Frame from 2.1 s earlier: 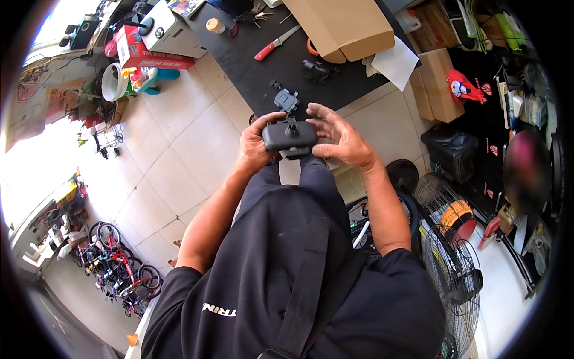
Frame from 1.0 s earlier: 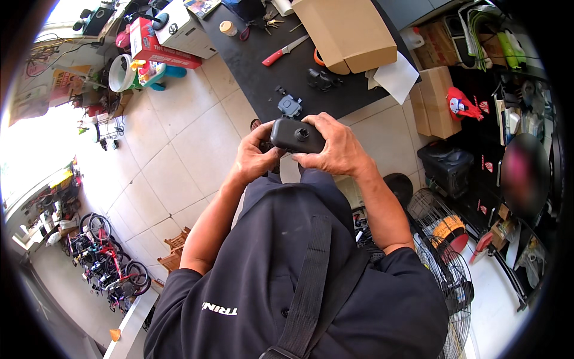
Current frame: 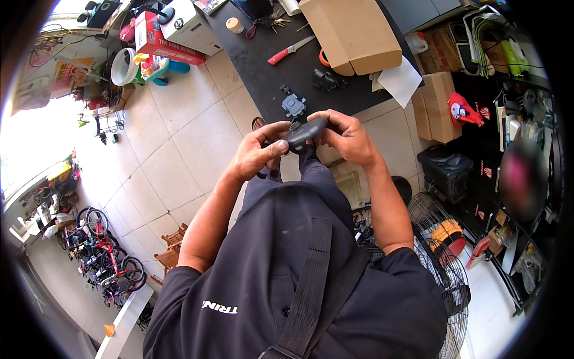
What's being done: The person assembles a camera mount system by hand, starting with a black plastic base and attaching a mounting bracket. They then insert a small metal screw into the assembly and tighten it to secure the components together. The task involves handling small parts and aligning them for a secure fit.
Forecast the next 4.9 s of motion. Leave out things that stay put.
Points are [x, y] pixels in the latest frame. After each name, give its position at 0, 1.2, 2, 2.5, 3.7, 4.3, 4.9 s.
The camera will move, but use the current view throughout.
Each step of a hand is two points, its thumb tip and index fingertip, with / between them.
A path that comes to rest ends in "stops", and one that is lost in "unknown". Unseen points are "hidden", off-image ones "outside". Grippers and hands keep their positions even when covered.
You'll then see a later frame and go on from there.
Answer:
black phone mount with hood: [303, 134] [282, 116] [268, 112] stops
left hand: [284, 139]/[289, 130] [253, 118]/[289, 146] [241, 116]/[277, 137] stops
right hand: [315, 133]/[310, 121] [301, 108]/[298, 115] [303, 99]/[298, 107] [303, 105]/[299, 114] [305, 110]/[301, 116] [304, 110]/[299, 116] [301, 107]/[296, 115]

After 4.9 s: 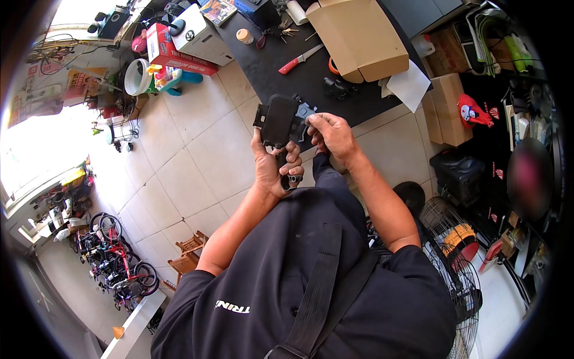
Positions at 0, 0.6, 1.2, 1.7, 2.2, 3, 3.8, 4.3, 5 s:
black phone mount with hood: [278, 121] [283, 120] [297, 133] [300, 126] [268, 110] [292, 83] [296, 108] [322, 114] [369, 145]
black phone mount with clamp arm: [339, 89] [339, 89] [339, 89] [339, 89] [338, 90] [330, 102] [324, 109] [347, 133] [384, 166]
left hand: [252, 128]/[288, 147] [257, 126]/[297, 145] [281, 142]/[296, 153] [285, 139]/[296, 144] [267, 126]/[267, 131] [291, 101]/[292, 106] [298, 124]/[305, 135] [347, 152]/[343, 161] [308, 120]/[307, 127]
right hand: [313, 116]/[307, 124] [303, 118]/[297, 121] [310, 142]/[293, 116] [295, 136]/[287, 119] [340, 97]/[348, 89] [345, 114]/[342, 101] [330, 121]/[332, 116] [346, 138]/[349, 127] [378, 171]/[380, 163]

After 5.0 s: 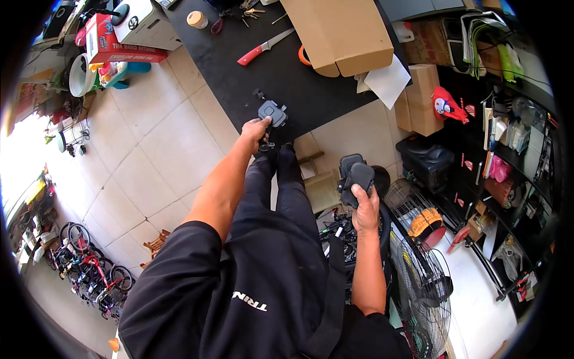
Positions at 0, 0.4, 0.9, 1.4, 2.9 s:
black phone mount with hood: [350, 165] [300, 116] [267, 98] stops
black phone mount with clamp arm: [361, 179] [309, 123] hidden hidden [285, 89]
grey phone mount with ring clamp: [273, 114] [249, 127] [213, 134] [214, 144] [250, 113]
left hand: [271, 117]/[270, 124] [245, 130]/[245, 134] [216, 139]/[225, 142] [215, 150]/[224, 152] [252, 130]/[248, 130]
right hand: [356, 186]/[356, 174] [304, 134]/[317, 113] [287, 107]/[282, 82] [247, 115]/[247, 112] [292, 97]/[289, 86]

